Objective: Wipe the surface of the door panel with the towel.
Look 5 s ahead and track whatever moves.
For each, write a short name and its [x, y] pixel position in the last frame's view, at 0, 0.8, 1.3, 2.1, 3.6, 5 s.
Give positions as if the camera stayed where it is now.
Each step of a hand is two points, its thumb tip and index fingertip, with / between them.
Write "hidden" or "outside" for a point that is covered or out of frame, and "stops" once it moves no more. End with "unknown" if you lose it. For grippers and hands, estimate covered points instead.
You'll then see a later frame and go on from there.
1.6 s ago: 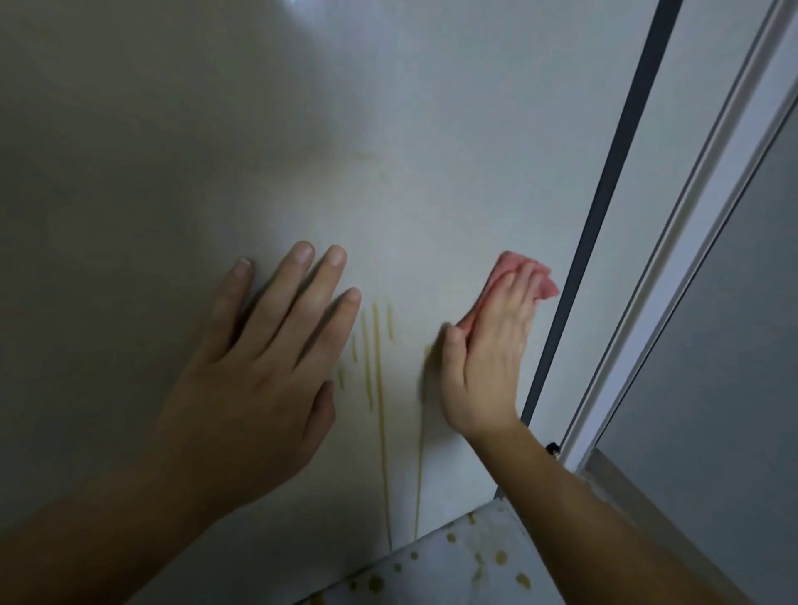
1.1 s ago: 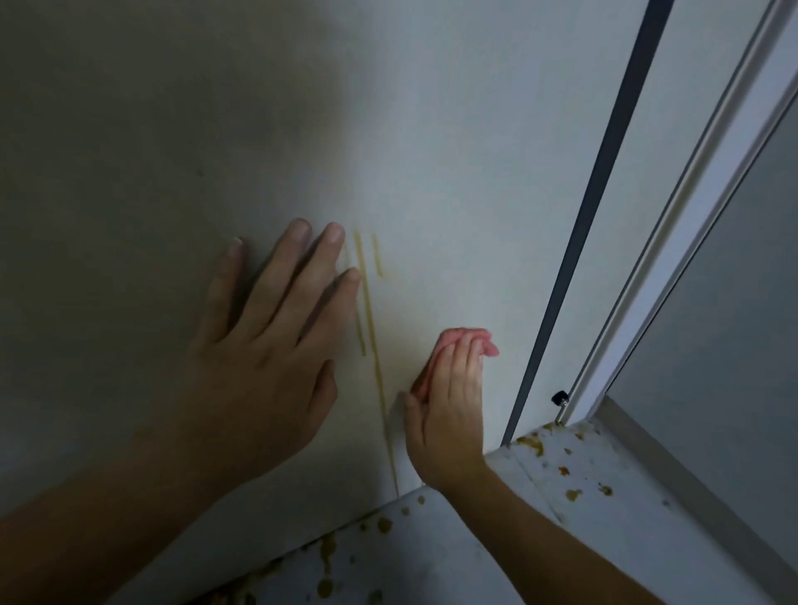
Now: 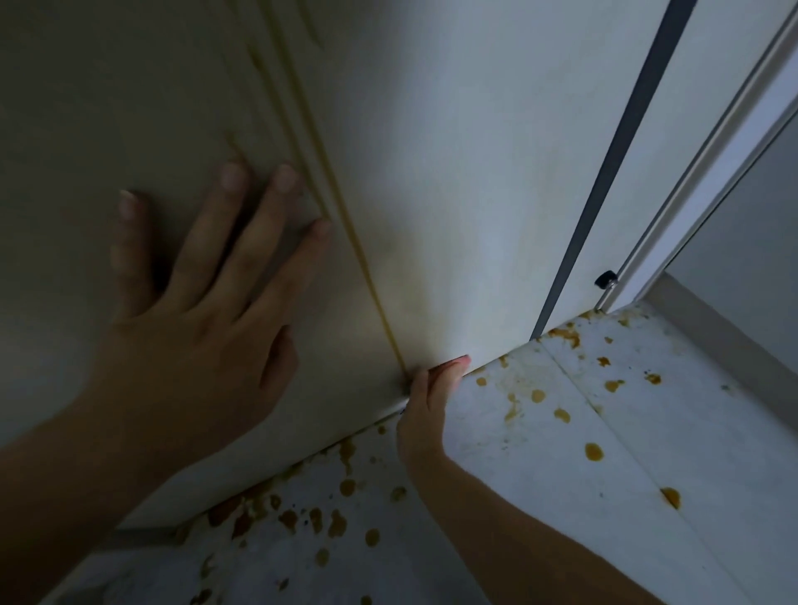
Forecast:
pink towel: [449, 367] [610, 79] [492, 350] [416, 388] [236, 99] [24, 223]
left hand: [278, 313]/[302, 213] [376, 275]/[413, 179] [359, 315]/[378, 230] [235, 362]/[257, 273] [104, 326]/[39, 171] outside
right hand: [423, 365]/[467, 352] [528, 142]/[594, 94] [481, 342]/[513, 331] [386, 386]/[431, 368] [248, 253]/[127, 111] [130, 294]/outside

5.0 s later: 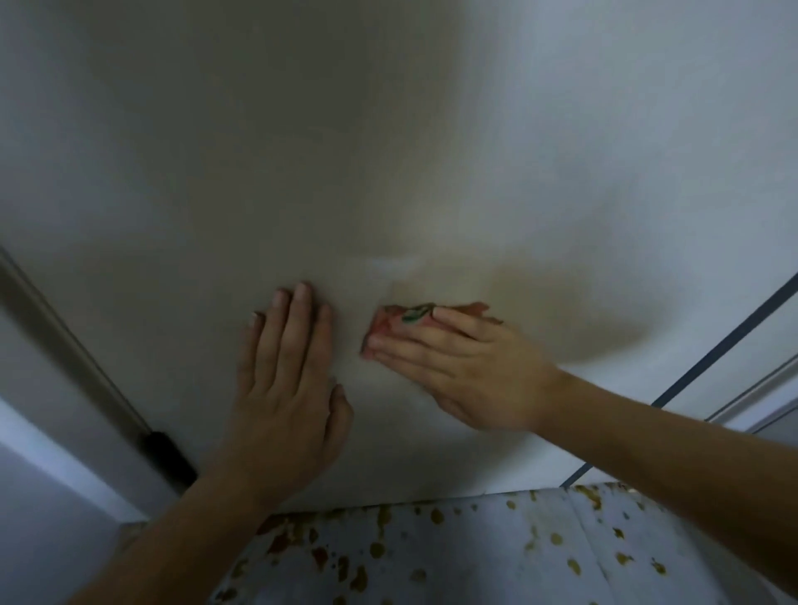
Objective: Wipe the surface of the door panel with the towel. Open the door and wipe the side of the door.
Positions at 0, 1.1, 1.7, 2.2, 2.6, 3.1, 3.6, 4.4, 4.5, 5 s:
pink towel: [411, 324] [438, 288] [416, 365] [463, 481] [459, 490] [543, 445] [501, 488] [535, 517] [607, 528] hidden
left hand: [333, 373]/[313, 299] [341, 401]/[309, 342] [303, 419]/[281, 361] [394, 443]/[430, 401] [396, 439]/[436, 402] [404, 442]/[434, 400] [401, 443]/[431, 402] [481, 489]/[478, 431] [546, 466]/[522, 411] unknown
right hand: [427, 370]/[378, 331] [404, 349]/[404, 288] [405, 406]/[385, 366] [459, 475]/[484, 481] [451, 480]/[477, 486] [515, 435]/[557, 437] [500, 481]/[496, 478] [540, 495]/[537, 495] [615, 503]/[612, 503] unknown

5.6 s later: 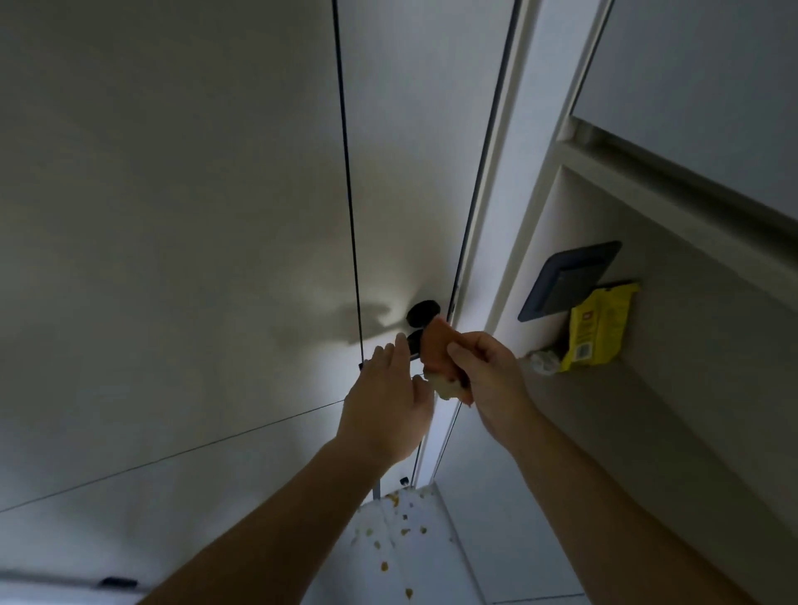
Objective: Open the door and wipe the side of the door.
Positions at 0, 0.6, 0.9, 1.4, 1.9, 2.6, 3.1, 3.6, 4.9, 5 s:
pink towel: [444, 357] [446, 366] [459, 407] outside outside hidden hidden hidden hidden hidden
white door with black handle: [237, 274] [237, 274] [237, 274] [237, 274] [222, 415] outside hidden hidden hidden hidden
left hand: [418, 371]/[398, 329] [426, 389]/[430, 365] [446, 434]/[445, 407] outside/[454, 602] outside unknown
right hand: [452, 352]/[447, 349] [452, 361]/[452, 358] [471, 398]/[469, 397] outside outside unknown

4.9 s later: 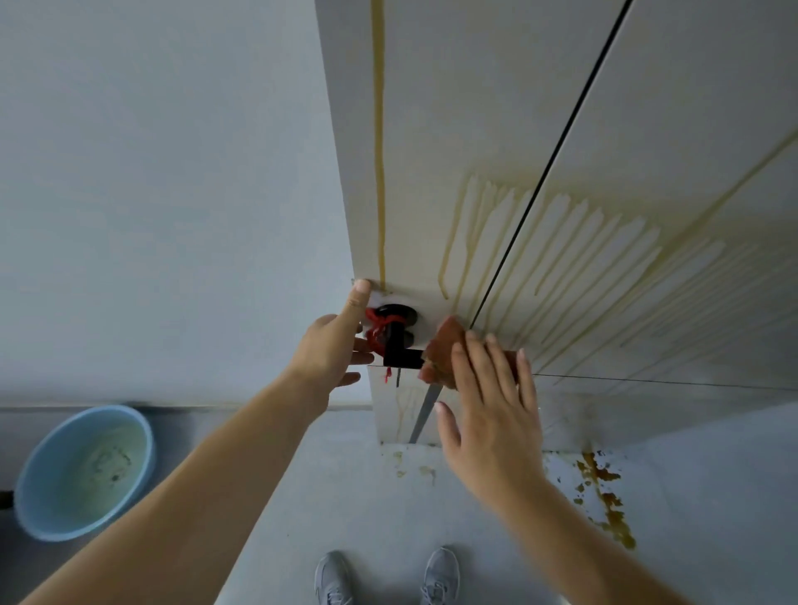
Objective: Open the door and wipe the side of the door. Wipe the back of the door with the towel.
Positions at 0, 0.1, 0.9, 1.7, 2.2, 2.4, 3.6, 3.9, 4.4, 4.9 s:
pink towel: [454, 353] [442, 354] [401, 381] [579, 358] hidden hidden hidden hidden hidden hidden
left hand: [363, 280]/[373, 328] [378, 306]/[380, 338] [393, 335]/[364, 340] [382, 309]/[350, 301] unknown
right hand: [440, 397]/[464, 341] [421, 396]/[452, 346] [415, 355]/[415, 345] [601, 341]/[576, 331] unknown

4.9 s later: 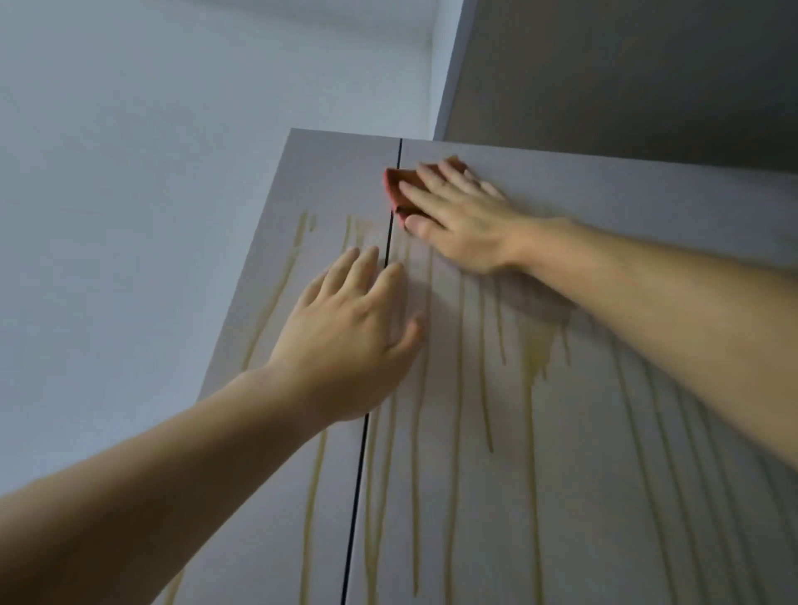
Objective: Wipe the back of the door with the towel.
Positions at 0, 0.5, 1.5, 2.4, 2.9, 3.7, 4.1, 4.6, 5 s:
pink towel: [418, 187] [483, 164] [545, 174] [623, 223] [757, 193] outside outside outside outside
left hand: [424, 307]/[404, 252] [450, 332]/[420, 264] [453, 330]/[414, 277] [617, 320]/[562, 280] outside/[732, 283] outside/[779, 324] outside outside outside
right hand: [407, 210]/[404, 175] [470, 178]/[462, 151] [527, 202]/[543, 164] [614, 260]/[608, 206] [743, 214]/[739, 182] outside outside outside outside

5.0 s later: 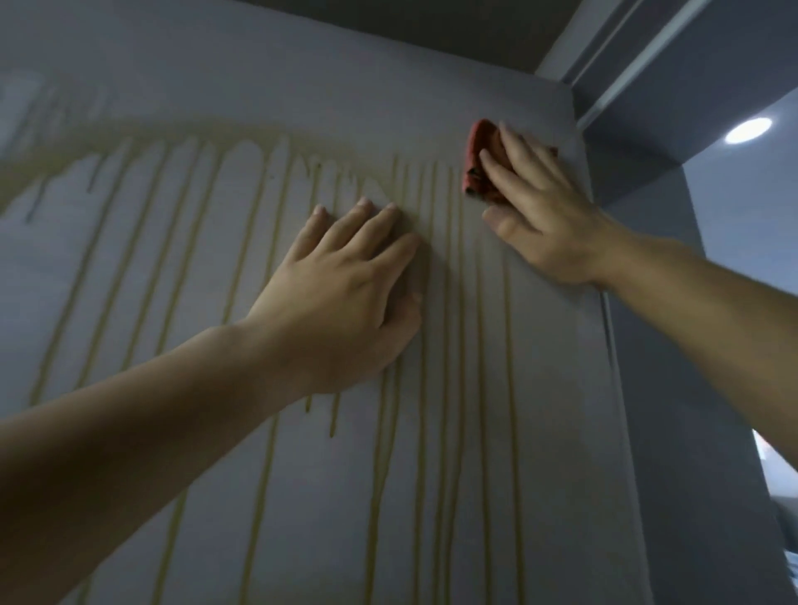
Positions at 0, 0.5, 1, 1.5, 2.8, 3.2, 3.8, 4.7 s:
pink towel: [494, 162] [450, 193] [429, 143] [326, 179] [135, 123] [63, 118] [21, 50] outside
left hand: [417, 291]/[410, 235] [388, 281]/[382, 222] [321, 282]/[331, 216] [188, 275]/[215, 216] [43, 288]/[93, 215] outside outside outside
right hand: [483, 212]/[480, 152] [444, 237]/[437, 172] [388, 169]/[409, 126] [305, 236]/[313, 160] [90, 171]/[134, 109] [13, 168]/[65, 102] outside/[28, 28] outside

